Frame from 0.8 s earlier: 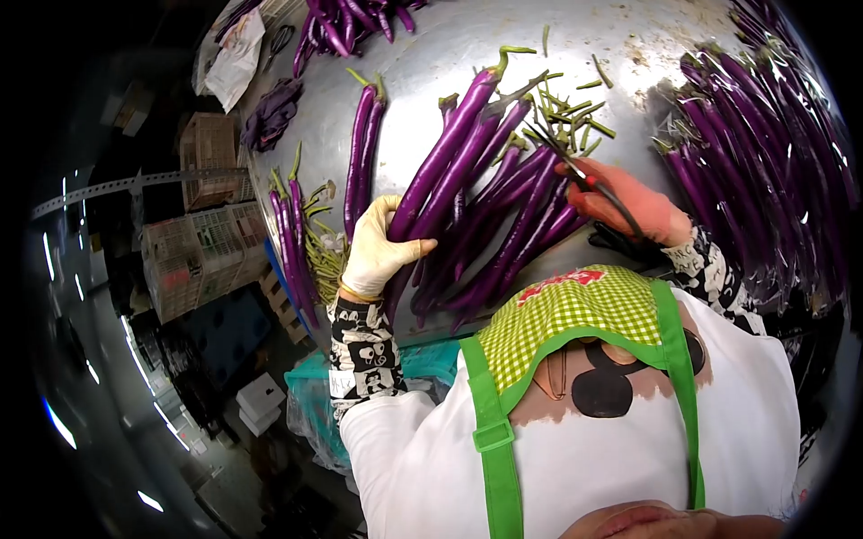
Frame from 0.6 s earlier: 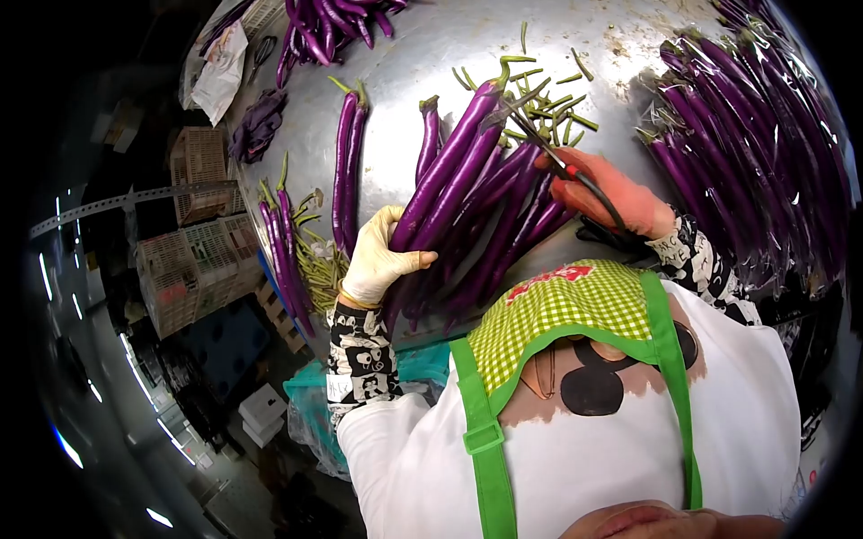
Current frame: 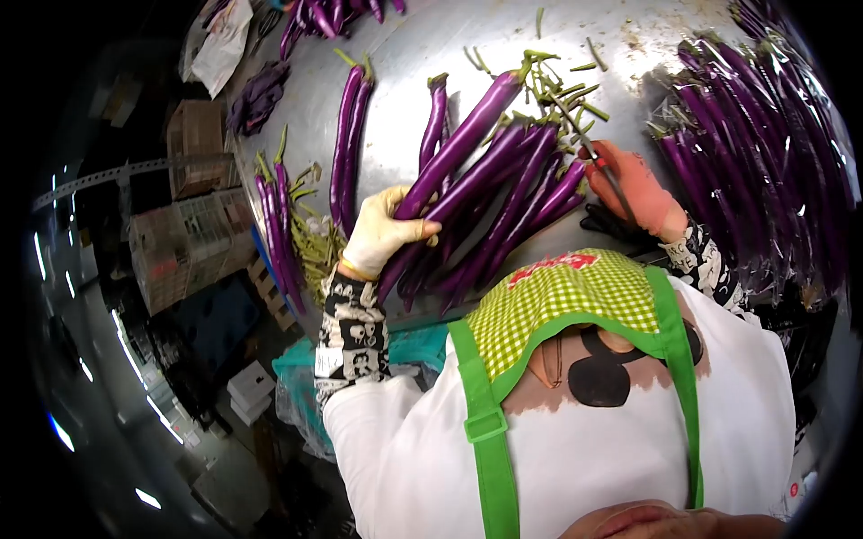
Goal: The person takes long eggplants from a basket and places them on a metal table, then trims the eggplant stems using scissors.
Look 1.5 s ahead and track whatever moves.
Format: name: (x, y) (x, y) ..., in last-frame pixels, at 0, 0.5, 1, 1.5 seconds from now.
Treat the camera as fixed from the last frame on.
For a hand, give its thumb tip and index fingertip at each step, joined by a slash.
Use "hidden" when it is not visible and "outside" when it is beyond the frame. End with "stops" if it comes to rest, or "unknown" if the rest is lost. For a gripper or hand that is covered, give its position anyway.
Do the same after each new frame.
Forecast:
pair of long purple eggplants: (454, 164) (466, 172) (487, 173) (457, 189)
left hand: (436, 228)/(431, 201) (447, 236)/(441, 208) (460, 230)/(447, 201) (359, 166)/(317, 154)
right hand: (589, 175)/(585, 149) (590, 149)/(584, 110) (588, 154)/(586, 127) (595, 169)/(594, 149)

